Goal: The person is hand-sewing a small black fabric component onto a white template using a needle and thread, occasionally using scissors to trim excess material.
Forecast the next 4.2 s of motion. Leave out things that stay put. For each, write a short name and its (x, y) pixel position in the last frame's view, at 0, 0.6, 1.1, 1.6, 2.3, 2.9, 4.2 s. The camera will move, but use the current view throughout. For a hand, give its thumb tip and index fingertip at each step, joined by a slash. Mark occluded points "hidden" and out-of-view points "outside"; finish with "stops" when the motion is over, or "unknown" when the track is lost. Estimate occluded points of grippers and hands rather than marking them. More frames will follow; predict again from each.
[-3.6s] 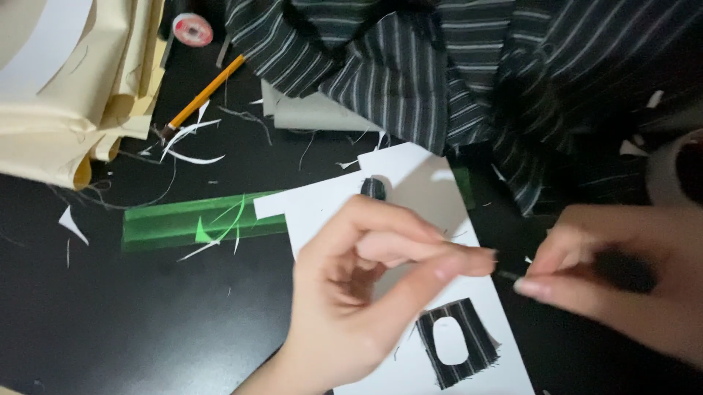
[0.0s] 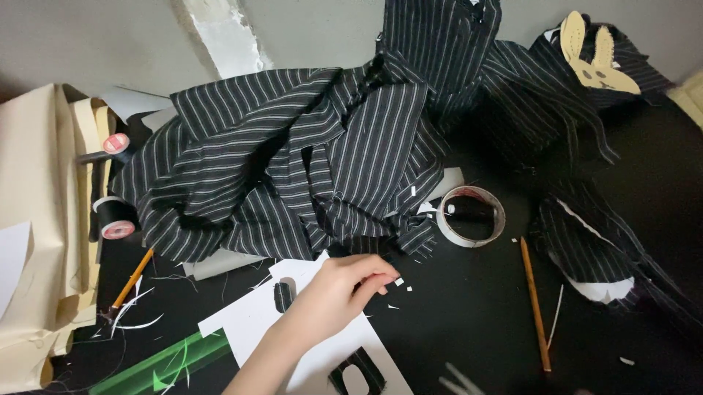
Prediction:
small black striped fabric square with white oval template: (357, 375) (357, 375) (357, 375) (357, 375) (340, 388) (322, 389) outside
scissors: hidden (501, 371) (502, 280) hidden hidden hidden outside
left hand: (387, 275)/(395, 282) (388, 280)/(397, 282) (388, 284)/(398, 285) (376, 314)/(384, 308) outside outside outside/(286, 381)

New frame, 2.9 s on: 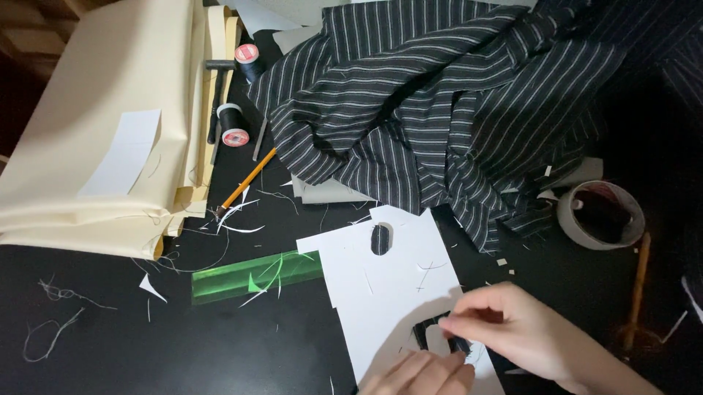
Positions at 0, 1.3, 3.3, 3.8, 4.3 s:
left hand: (477, 384)/(476, 370) (433, 346)/(421, 318) (407, 332)/(392, 295) (435, 338)/(483, 341) unknown
right hand: (443, 324)/(448, 348) (601, 238)/(597, 243) (537, 342)/(522, 325) (543, 386)/outside (526, 393)/outside

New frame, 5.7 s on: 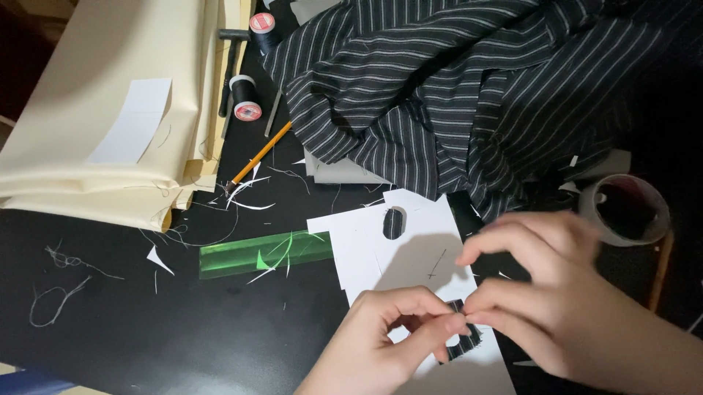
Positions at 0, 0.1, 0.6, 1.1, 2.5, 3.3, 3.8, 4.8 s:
left hand: (463, 322)/(463, 335) (456, 317)/(460, 328) (460, 317)/(461, 336) (472, 337)/(477, 353) (461, 337)/(460, 361) (440, 340)/(447, 360) (441, 337)/(445, 359) (445, 319)/(455, 347)
right hand: (470, 329)/(477, 328) (473, 314)/(482, 334) (467, 283)/(455, 283) (472, 313)/(472, 311) (490, 360)/(537, 362) (505, 332)/(519, 332) (539, 308)/(505, 305) (534, 347)/(542, 370)

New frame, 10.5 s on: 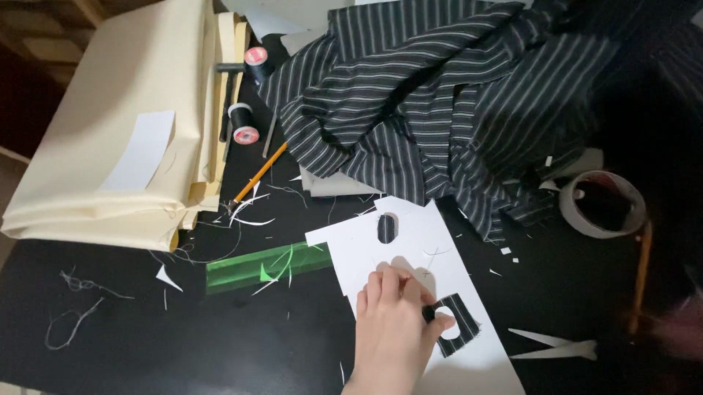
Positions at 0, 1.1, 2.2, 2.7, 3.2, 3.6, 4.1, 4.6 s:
small black striped fabric square with white oval template: (453, 324) (418, 289) (415, 286) (419, 285) stops
left hand: (452, 322)/(424, 305) (411, 279)/(397, 274) (423, 306)/(410, 273) (421, 295)/(415, 274) (418, 291)/(415, 270) (420, 291)/(408, 275) (422, 293)/(420, 276) (420, 280)/(418, 283)
right hand: (610, 321)/(596, 329) (432, 287)/(453, 287) (434, 288)/(446, 293) (436, 286)/(452, 289) stops

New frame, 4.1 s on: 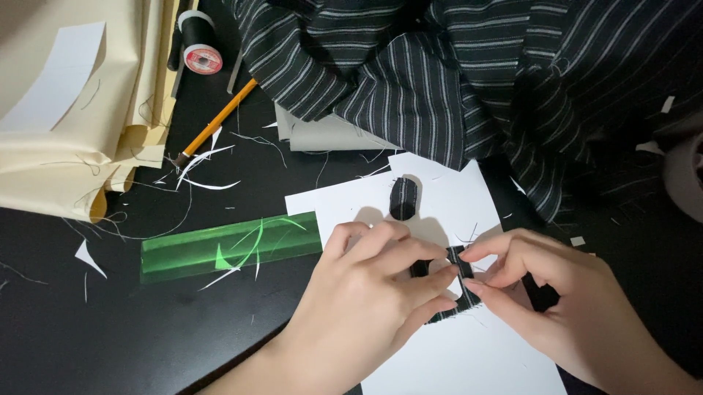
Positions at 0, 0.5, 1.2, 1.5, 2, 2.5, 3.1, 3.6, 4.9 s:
small black striped fabric square with white oval template: (451, 283) (448, 284) (447, 284) (446, 285) (445, 291) (443, 293) (449, 294) (448, 293) (501, 316)
left hand: (450, 301)/(450, 276) (450, 284)/(445, 288) (449, 292)/(427, 257) (452, 293)/(436, 256) (452, 296)/(433, 270) (451, 293)/(427, 259) (438, 259)/(420, 269) (425, 253)/(421, 257) (483, 305)/(474, 271)
right hand: (474, 289)/(505, 303) (473, 290)/(504, 302) (475, 288)/(502, 301) (475, 290)/(506, 310) (456, 278)/(489, 296) (460, 272)/(481, 291) (458, 276)/(468, 289) (464, 296)/(471, 301) (506, 306)/(530, 317)

